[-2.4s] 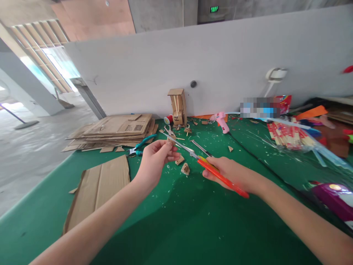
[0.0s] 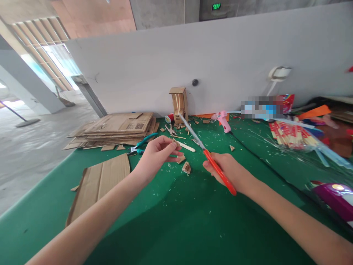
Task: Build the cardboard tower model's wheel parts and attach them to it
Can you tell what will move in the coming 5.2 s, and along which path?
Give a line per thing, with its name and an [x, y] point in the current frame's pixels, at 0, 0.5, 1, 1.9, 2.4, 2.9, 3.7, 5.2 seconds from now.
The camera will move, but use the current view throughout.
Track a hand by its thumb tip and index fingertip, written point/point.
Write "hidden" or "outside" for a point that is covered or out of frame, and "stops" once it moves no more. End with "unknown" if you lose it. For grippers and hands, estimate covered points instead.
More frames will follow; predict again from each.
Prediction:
scissors with red and yellow handles: [207, 154] [217, 143] [217, 145] [208, 159] [208, 160] [211, 153] [202, 160] [198, 153]
small trimmed cardboard piece: [173, 142] [187, 167] [189, 169] [180, 146] [179, 148] [178, 143] [171, 134] [171, 120]
small wedge-shaped cardboard piece: [186, 168] [186, 168] [191, 171] [197, 182] stops
left hand: [179, 144]/[176, 148] [188, 177]/[187, 166] [187, 172]/[193, 169] [184, 144]/[180, 149] [183, 144]/[179, 149] [180, 143]/[176, 146] [172, 136]/[167, 133] [172, 124]/[169, 119]
right hand: [201, 164]/[212, 170] [212, 151]/[212, 160] [212, 151]/[209, 160] [207, 174]/[211, 170] [207, 176]/[209, 172] [207, 164]/[210, 166] [200, 171]/[194, 176] [189, 164]/[199, 168]

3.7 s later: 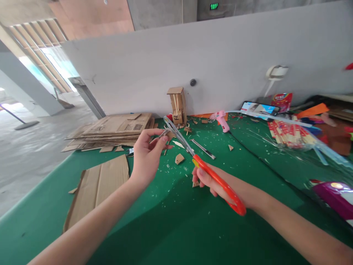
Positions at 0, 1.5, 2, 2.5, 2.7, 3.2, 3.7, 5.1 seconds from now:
scissors with red and yellow handles: [199, 160] [194, 153] [194, 154] [193, 154] [199, 148] [217, 140] [220, 142] [223, 144]
small trimmed cardboard piece: [167, 135] [167, 120] [167, 122] [169, 124] [169, 125] [182, 169] [182, 169] hidden
left hand: [168, 137]/[164, 134] [168, 124]/[165, 120] [168, 126]/[166, 121] [169, 127]/[167, 122] [168, 127]/[166, 123] [179, 164]/[186, 168] [177, 170]/[190, 166] [179, 161]/[178, 161]
right hand: [196, 172]/[191, 177] [186, 165]/[197, 169] [187, 162]/[193, 168] [186, 162]/[192, 169] [193, 157]/[200, 162] [217, 147]/[221, 143] [221, 149]/[228, 149] [197, 163]/[192, 162]

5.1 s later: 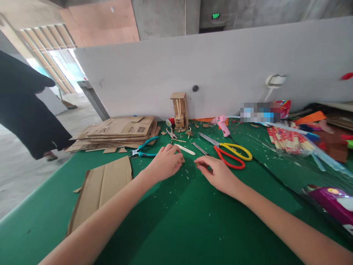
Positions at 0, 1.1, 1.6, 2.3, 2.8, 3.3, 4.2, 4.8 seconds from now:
scissors with red and yellow handles: [223, 148] [223, 148] [223, 148] [223, 148] [223, 147] [225, 140] [207, 157] [208, 157]
small cardboard piece with a hole: hidden [191, 161] [192, 162] [193, 160] [172, 185] stops
small wedge-shaped cardboard piece: hidden [193, 162] [194, 162] [195, 160] [189, 160] [184, 145] [177, 138] [178, 139]
left hand: [181, 163]/[181, 163] [191, 169]/[199, 155] [194, 167]/[196, 160] [195, 165]/[197, 166] [191, 160]/[190, 161] [187, 147]/[187, 150] [180, 140]/[178, 144] [182, 140]/[180, 144]
right hand: [199, 166]/[194, 164] [199, 165]/[198, 165] [203, 165]/[194, 163] [203, 163]/[199, 163] [232, 159]/[232, 157] [215, 157]/[219, 160] [206, 171]/[213, 170] [205, 171]/[214, 170]

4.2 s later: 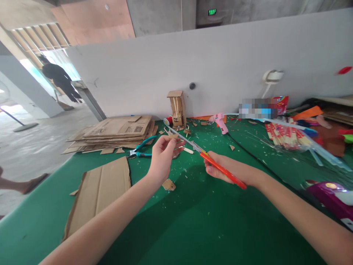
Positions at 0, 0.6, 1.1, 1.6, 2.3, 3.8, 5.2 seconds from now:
scissors with red and yellow handles: [205, 155] [205, 155] [206, 155] [205, 156] [208, 146] [222, 149] [222, 149]
small cardboard piece with a hole: [169, 185] [169, 185] [169, 185] [169, 185] [169, 185] [175, 177] [197, 154]
small wedge-shaped cardboard piece: [174, 137] [175, 137] [176, 138] [176, 139] [176, 141] [176, 153] hidden
left hand: [177, 139]/[175, 143] [179, 139]/[177, 143] [179, 139]/[179, 143] [179, 140]/[179, 143] [180, 141]/[176, 147] [168, 183]/[173, 181] [180, 157]/[181, 155]
right hand: [203, 170]/[211, 168] [203, 170]/[212, 168] [203, 171]/[212, 168] [202, 171]/[213, 168] [206, 156]/[215, 155] [202, 160]/[199, 160] [198, 156]/[204, 157]

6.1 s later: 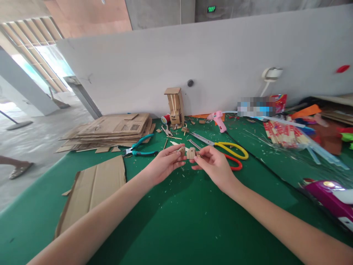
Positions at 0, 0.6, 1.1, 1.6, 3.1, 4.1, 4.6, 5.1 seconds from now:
small cardboard piece with a hole: [191, 154] [188, 158] [189, 157] [188, 156] [192, 161] [186, 170] [182, 171] [182, 171]
small trimmed cardboard piece: [183, 153] [181, 161] hidden hidden hidden hidden [179, 158] [179, 158]
left hand: [181, 152]/[185, 145] [182, 163]/[187, 149] [192, 164]/[190, 153] [189, 163]/[188, 150] [190, 163]/[193, 159] [186, 169]/[189, 162] [170, 166]/[176, 167] [176, 155]/[176, 155]
right hand: [194, 157]/[200, 157] [192, 159]/[196, 158] [193, 161]/[194, 161] [197, 162]/[191, 158] [197, 164]/[196, 165] [192, 168]/[192, 168] [220, 127]/[229, 123] [215, 124]/[218, 125]

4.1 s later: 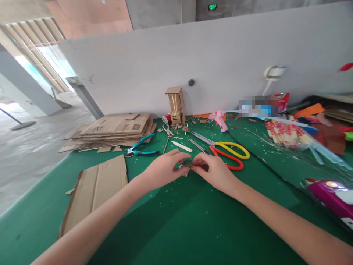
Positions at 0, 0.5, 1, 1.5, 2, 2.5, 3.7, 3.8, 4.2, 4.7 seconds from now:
pink hot glue gun: [219, 119] [219, 119] [217, 117] [212, 121] [206, 163] [203, 165] [201, 167] [201, 168] [201, 166] [200, 169]
short wooden stick: hidden hidden [174, 152] [167, 145] [171, 158] stops
left hand: [187, 168]/[190, 162] [171, 165]/[177, 167] [177, 154]/[177, 154] [168, 145]/[167, 145] [171, 157]/[173, 156] [172, 159]/[173, 158] stops
right hand: [193, 167]/[193, 167] [221, 127]/[230, 123] [216, 123]/[219, 124] [207, 131]/[205, 129] [198, 171]/[205, 181] [194, 172]/[204, 180] [194, 175]/[205, 183] stops

